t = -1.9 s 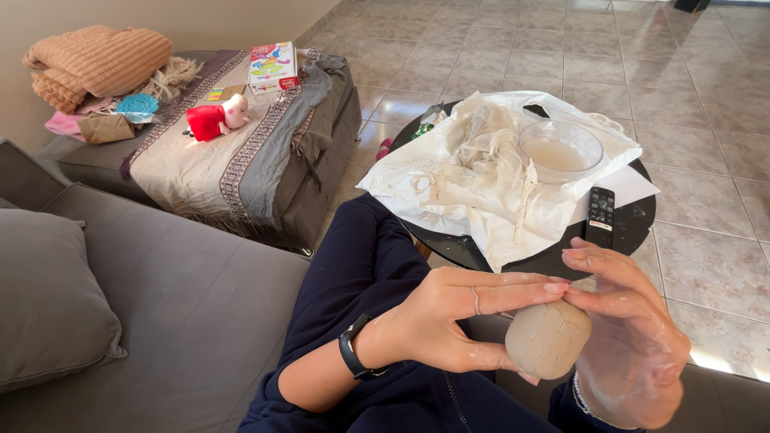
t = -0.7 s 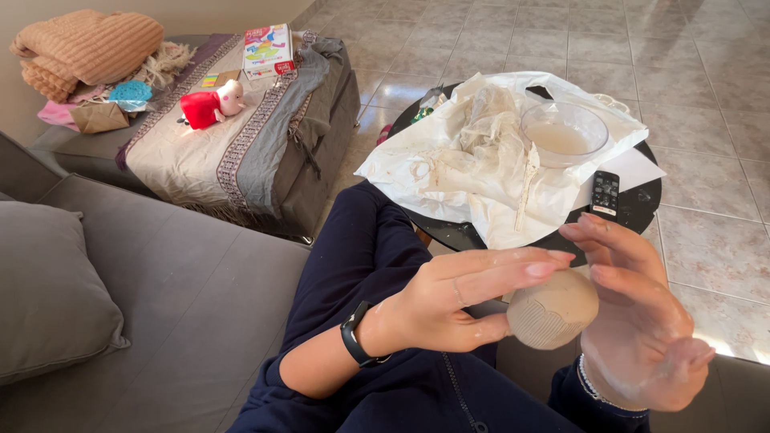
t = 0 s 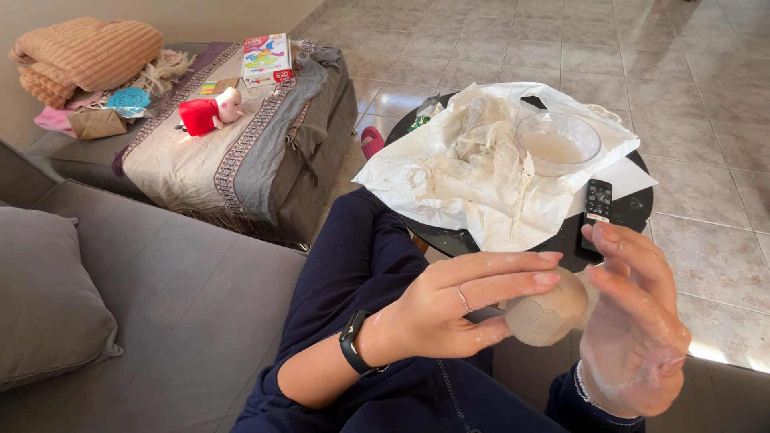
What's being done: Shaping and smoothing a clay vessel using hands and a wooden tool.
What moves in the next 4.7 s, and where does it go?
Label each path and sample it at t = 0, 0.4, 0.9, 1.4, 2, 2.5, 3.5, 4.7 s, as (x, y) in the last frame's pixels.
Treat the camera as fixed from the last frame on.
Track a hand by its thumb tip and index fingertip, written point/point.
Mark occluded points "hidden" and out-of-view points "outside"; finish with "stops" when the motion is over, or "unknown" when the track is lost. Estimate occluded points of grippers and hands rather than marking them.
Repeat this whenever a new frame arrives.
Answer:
rounded beige clay vessel: (546, 307) (546, 316) (531, 295) (529, 287) (535, 287) (533, 283) (550, 326) (540, 308)
left hand: (503, 316)/(547, 284) (509, 324)/(550, 277) (490, 310)/(537, 270) (503, 307)/(530, 257) (505, 316)/(537, 254) (496, 307)/(537, 249) (518, 347)/(528, 224) (518, 333)/(545, 266)
right hand: (682, 356)/(593, 275) (649, 367)/(571, 279) (680, 327)/(561, 262) (685, 315)/(576, 255) (657, 334)/(564, 267) (644, 323)/(569, 263) (668, 355)/(552, 266) (718, 327)/(674, 216)

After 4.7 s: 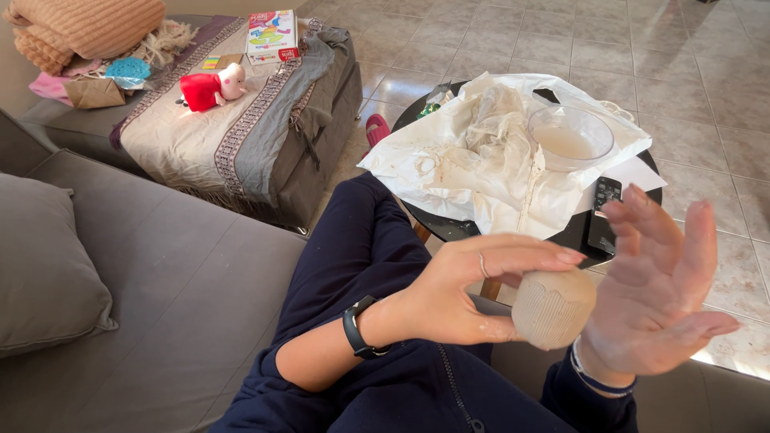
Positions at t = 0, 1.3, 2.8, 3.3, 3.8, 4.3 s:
rounded beige clay vessel: (552, 307) (534, 265) (525, 254) (531, 267) stops
left hand: (527, 331)/(561, 265) (514, 286)/(535, 223) (523, 284)/(521, 208) (526, 301)/(534, 221) (533, 304)/(535, 220) (536, 311)/(534, 218)
right hand: (734, 335)/(694, 221) (567, 280)/(548, 217) (550, 150)/(550, 143) (552, 149)/(550, 144) (553, 148)/(550, 143) (547, 142)/(555, 139)

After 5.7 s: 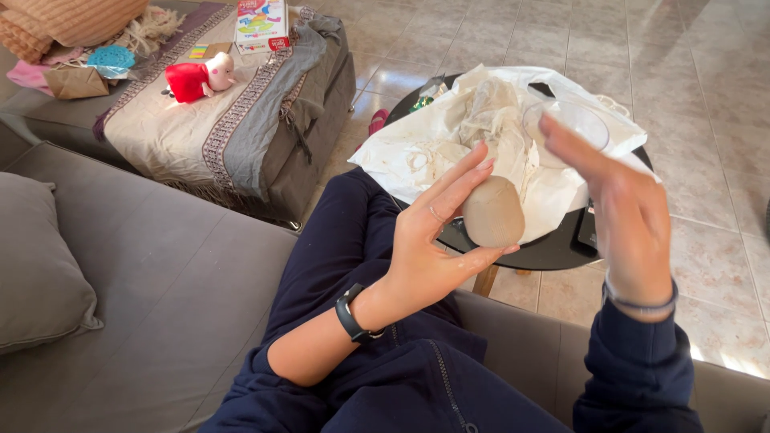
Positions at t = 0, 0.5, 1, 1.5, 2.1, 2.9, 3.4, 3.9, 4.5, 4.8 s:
rounded beige clay vessel: (493, 213) (498, 208) (495, 203) (504, 213) (512, 231) (512, 236) (508, 241) (498, 222) (496, 218) (498, 233)
left hand: (512, 249)/(489, 158) (519, 244)/(495, 158) (514, 244)/(494, 153) (514, 248)/(499, 166) (515, 265)/(510, 184) (516, 266)/(515, 190) (513, 274)/(509, 206) (501, 256)/(495, 183) (490, 250)/(490, 177) (509, 260)/(502, 189)
right hand: (612, 181)/(555, 142) (546, 235)/(507, 181) (667, 271)/(560, 224) (539, 256)/(490, 189) (585, 272)/(521, 184) (590, 284)/(525, 191) (601, 275)/(527, 191) (568, 292)/(497, 208) (560, 285)/(501, 206) (565, 272)/(512, 200)

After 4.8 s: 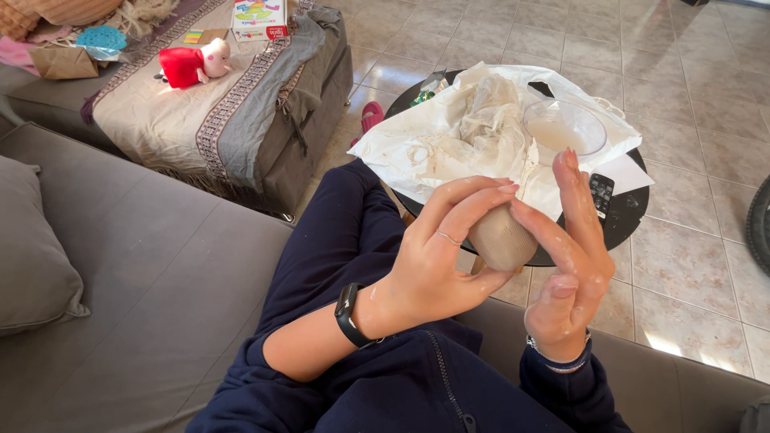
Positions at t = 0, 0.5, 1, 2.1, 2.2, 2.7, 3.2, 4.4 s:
rounded beige clay vessel: (502, 233) (503, 253) (520, 255) (516, 255) (519, 256) (525, 264) (520, 262) (515, 246)
left hand: (510, 261)/(509, 189) (510, 271)/(504, 222) (514, 265)/(547, 232) (523, 278)/(520, 215) (524, 281)/(520, 217) (536, 280)/(528, 229) (531, 275)/(521, 221) (515, 271)/(520, 204)
right hand: (571, 275)/(516, 201) (574, 315)/(531, 227) (515, 283)/(539, 213) (553, 291)/(531, 231) (569, 286)/(542, 220) (590, 311)/(543, 231) (531, 332)/(522, 261) (517, 278)/(542, 224)

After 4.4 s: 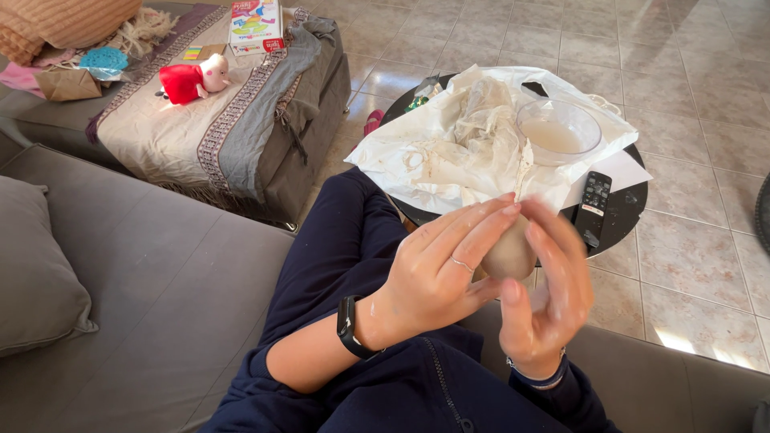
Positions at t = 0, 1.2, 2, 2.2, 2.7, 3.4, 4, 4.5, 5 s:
rounded beige clay vessel: (507, 247) (512, 261) (504, 243) (505, 247) (514, 278) (517, 263) (513, 273) (497, 256) (484, 238)
left hand: (509, 272)/(508, 205) (525, 278)/(513, 216) (515, 260)/(492, 204) (516, 268)/(496, 202) (528, 287)/(508, 242) (524, 278)/(514, 220) (531, 296)/(511, 228) (519, 290)/(492, 205) (500, 263)/(481, 194)
right hand: (510, 278)/(532, 224) (566, 329)/(524, 261) (497, 275)/(527, 219) (491, 289)/(512, 240) (565, 288)/(518, 242) (536, 346)/(500, 275) (602, 328)/(555, 244) (602, 388)/(543, 307) (557, 350)/(509, 251)

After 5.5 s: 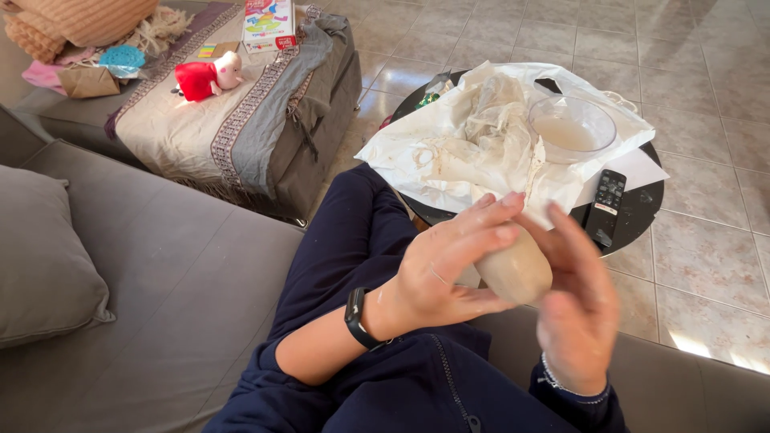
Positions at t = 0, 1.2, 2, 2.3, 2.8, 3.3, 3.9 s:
rounded beige clay vessel: (514, 262) (516, 254) (515, 248) (508, 244) (498, 264) (531, 252) (498, 234)
left hand: (525, 293)/(510, 227) (531, 282)/(503, 214) (532, 287)/(505, 197) (508, 268)/(505, 202) (520, 295)/(499, 218) (531, 272)/(537, 216) (519, 262)/(492, 191)
right hand: (557, 295)/(555, 211) (586, 315)/(570, 224) (631, 324)/(600, 234) (580, 334)/(547, 246) (638, 329)/(593, 256) (573, 261)/(552, 218) (633, 372)/(543, 275)

